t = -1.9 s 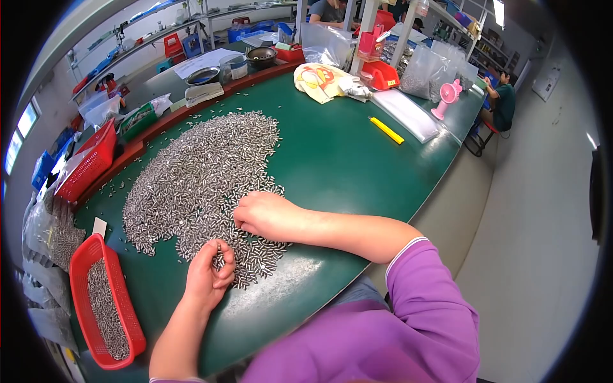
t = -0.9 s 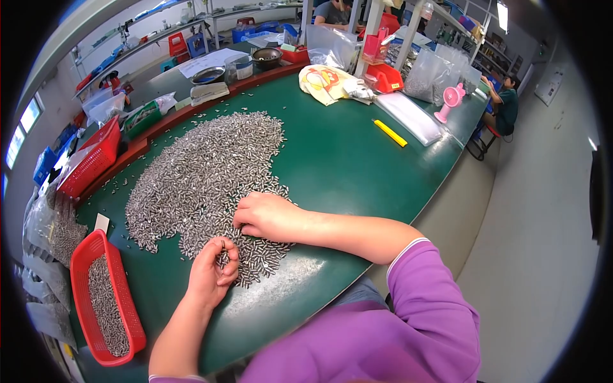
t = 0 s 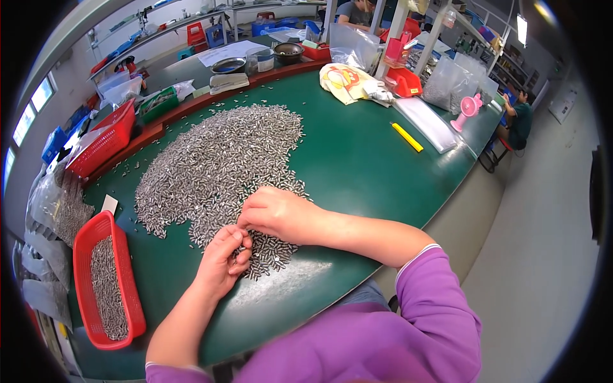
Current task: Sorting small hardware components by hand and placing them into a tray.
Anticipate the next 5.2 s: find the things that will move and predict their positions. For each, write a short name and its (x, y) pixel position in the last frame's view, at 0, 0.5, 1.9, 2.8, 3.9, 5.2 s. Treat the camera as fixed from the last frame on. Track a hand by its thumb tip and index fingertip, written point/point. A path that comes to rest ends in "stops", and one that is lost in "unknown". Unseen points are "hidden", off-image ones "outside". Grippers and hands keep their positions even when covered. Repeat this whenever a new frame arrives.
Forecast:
right hand: (253, 228)/(243, 222) (250, 237)/(230, 222) (258, 229)/(247, 216) (251, 232)/(251, 221) (251, 230)/(250, 221) (254, 225)/(240, 218)

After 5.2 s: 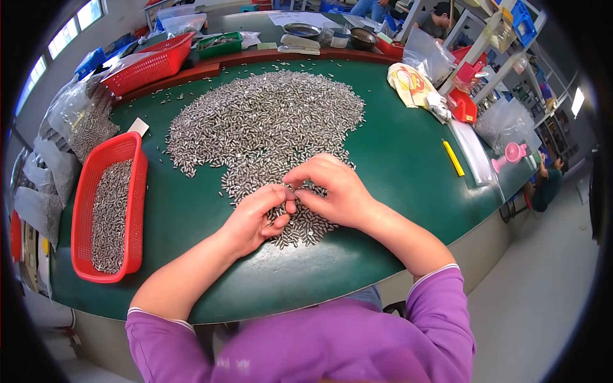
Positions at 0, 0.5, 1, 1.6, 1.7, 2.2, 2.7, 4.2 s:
right hand: (300, 192)/(290, 180) (325, 181)/(314, 161) (316, 184)/(312, 176) (305, 180)/(297, 173) (307, 179)/(297, 173) (301, 192)/(300, 182) (305, 185)/(299, 176) (315, 173)/(311, 167)

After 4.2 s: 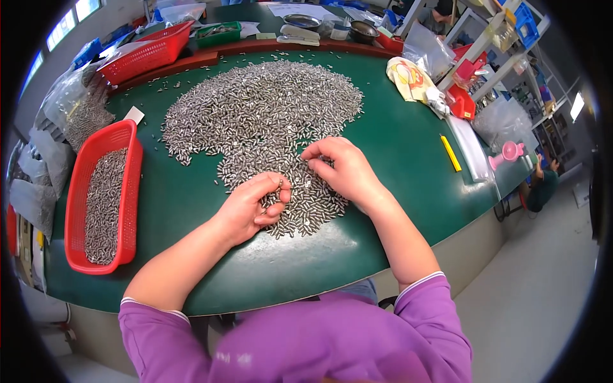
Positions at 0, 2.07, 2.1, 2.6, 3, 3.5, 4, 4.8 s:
right hand: (313, 163)/(309, 158) (289, 177)/(291, 178) (289, 177)/(290, 178) (305, 177)/(306, 172) (311, 177)/(310, 171) (295, 179)/(291, 172) (294, 182)/(286, 169) (292, 181)/(289, 175)

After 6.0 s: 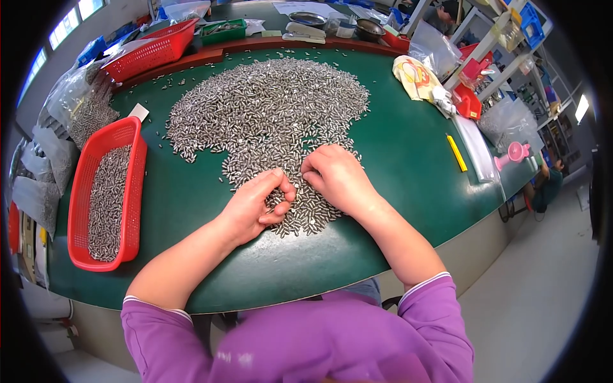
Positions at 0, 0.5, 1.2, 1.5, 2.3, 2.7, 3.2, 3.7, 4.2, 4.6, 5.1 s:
right hand: (308, 174)/(310, 170) (296, 179)/(293, 174) (304, 171)/(305, 165) (302, 181)/(295, 171) (307, 180)/(305, 172) (301, 173)/(297, 166) (301, 184)/(298, 177) (304, 177)/(301, 171) (304, 170)/(304, 164) (303, 180)/(299, 169) (307, 170)/(307, 165)

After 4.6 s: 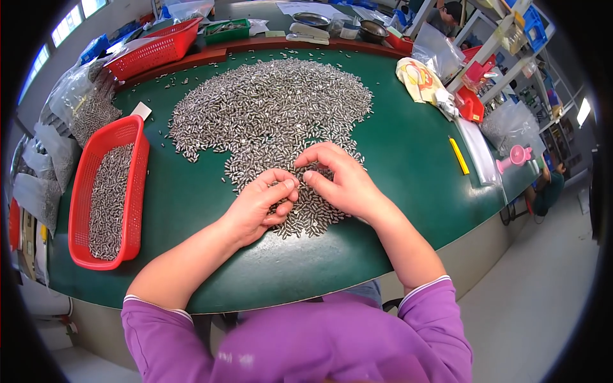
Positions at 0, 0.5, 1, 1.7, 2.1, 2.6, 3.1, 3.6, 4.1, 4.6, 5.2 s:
right hand: (307, 181)/(302, 170) (311, 171)/(311, 166) (303, 182)/(300, 177) (309, 171)/(308, 167) (320, 174)/(315, 158) (324, 174)/(322, 166) (322, 161)/(318, 150) (308, 176)/(297, 152) (313, 171)/(313, 165) (309, 180)/(303, 169) (307, 174)/(305, 168)

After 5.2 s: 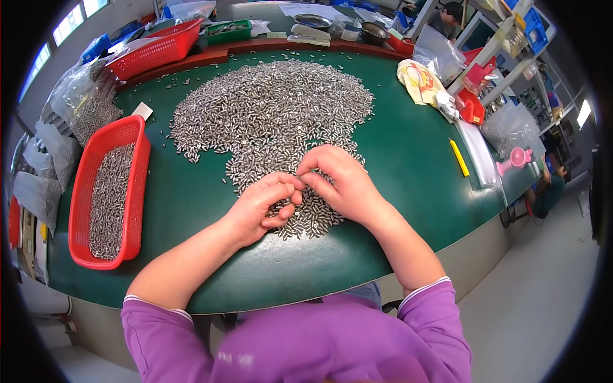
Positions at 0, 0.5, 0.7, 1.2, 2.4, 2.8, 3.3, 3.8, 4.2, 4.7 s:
left hand: (292, 186)/(298, 186) (287, 181)/(297, 186) (286, 182)/(297, 186) (285, 177)/(294, 188) (292, 187)/(300, 183) (295, 187)/(297, 182) (285, 181)/(297, 184) (284, 175)/(293, 185) (291, 181)/(296, 186) (287, 182)/(297, 186)
right hand: (308, 176)/(306, 169) (309, 183)/(306, 176) (313, 180)/(310, 172) (319, 176)/(316, 169) (304, 178)/(300, 173) (303, 181)/(294, 173) (309, 182)/(309, 176) (306, 179)/(305, 173) (308, 185)/(299, 173) (311, 179)/(308, 171)

